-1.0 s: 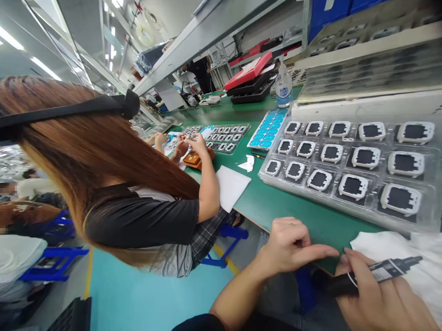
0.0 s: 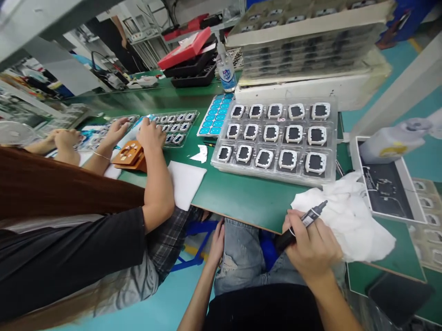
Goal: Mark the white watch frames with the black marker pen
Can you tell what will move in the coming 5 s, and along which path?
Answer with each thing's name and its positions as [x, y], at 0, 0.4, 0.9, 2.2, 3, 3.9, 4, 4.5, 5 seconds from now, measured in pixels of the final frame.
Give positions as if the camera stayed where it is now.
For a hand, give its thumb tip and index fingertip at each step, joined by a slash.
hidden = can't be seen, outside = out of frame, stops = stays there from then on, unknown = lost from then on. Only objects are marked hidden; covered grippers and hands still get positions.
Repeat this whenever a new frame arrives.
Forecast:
black marker pen: [301, 226] [302, 224] [308, 220] [308, 218] [311, 218] [314, 216] [315, 216] [315, 215] [311, 217]
left hand: [222, 226]/[224, 220] [260, 240]/[256, 223] [252, 236]/[245, 218] [245, 258]/[236, 262] [249, 267]/[235, 263] [244, 258]/[227, 258] [244, 258]/[227, 249] [245, 260]/[228, 242] [246, 261]/[227, 241]

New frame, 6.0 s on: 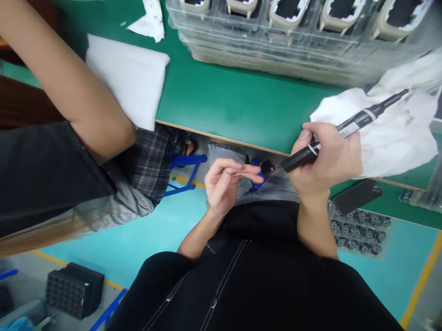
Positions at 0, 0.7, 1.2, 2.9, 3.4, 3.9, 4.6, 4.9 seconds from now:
black marker pen: [343, 131] [345, 132] [325, 142] hidden [355, 131] [352, 137] [348, 144] [349, 143]
white watch frame: [195, 5] [195, 5] [195, 5] [290, 87] [288, 90] [288, 96] stops
left hand: [228, 171]/[236, 167] [211, 185]/[221, 192] [219, 122]/[228, 112] [310, 85]/[294, 63] [308, 96]/[296, 93] [305, 101]/[298, 100] [297, 105]/[296, 104] [295, 108]/[296, 104]

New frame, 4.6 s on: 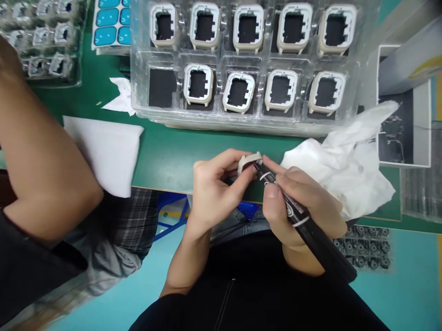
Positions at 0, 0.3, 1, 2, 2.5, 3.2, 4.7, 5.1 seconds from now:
right hand: [266, 183]/[265, 183] [267, 180]/[265, 180] [258, 192]/[263, 183] [261, 191]/[273, 184] [261, 185]/[267, 187] [263, 185]/[273, 184] stops

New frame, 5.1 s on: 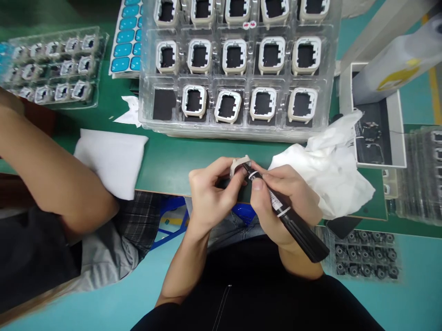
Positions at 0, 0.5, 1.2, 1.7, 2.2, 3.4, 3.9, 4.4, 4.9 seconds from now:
black marker pen: [285, 212] [287, 209] [286, 210] [289, 210] [303, 216] [284, 214] stops
right hand: [251, 187]/[256, 185] [252, 183]/[258, 182] [251, 184]/[259, 183] [255, 183]/[260, 184] [270, 200]/[268, 179] [249, 188]/[253, 183] [248, 187]/[254, 182] [249, 185]/[251, 183] [250, 186]/[252, 185]

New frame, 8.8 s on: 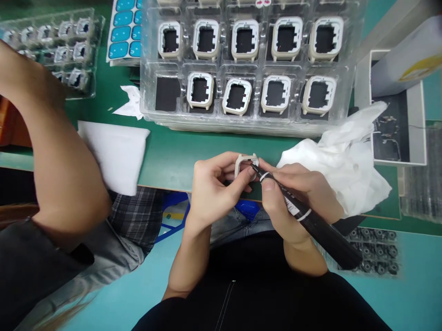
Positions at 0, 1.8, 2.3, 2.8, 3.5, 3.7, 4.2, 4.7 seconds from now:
black marker pen: [304, 214] [307, 221] [299, 233] [299, 233] [301, 228] [302, 226] [308, 228] [309, 229]
white watch frame: [247, 167] [246, 167] [243, 165] [245, 166] [244, 165] [243, 165] [223, 154] [239, 157]
left hand: [262, 170]/[259, 167] [267, 169]/[258, 166] [258, 171]/[254, 163] [265, 174]/[256, 164] [263, 170]/[253, 168] [261, 168]/[250, 167] [236, 150]/[232, 155] [255, 159]/[250, 158]
right hand: [263, 181]/[262, 184] [260, 185]/[264, 184] [256, 201]/[268, 198] [256, 196]/[265, 200] [262, 190]/[270, 191] [263, 190]/[270, 187] [266, 193]/[279, 190] [273, 192]/[281, 190]

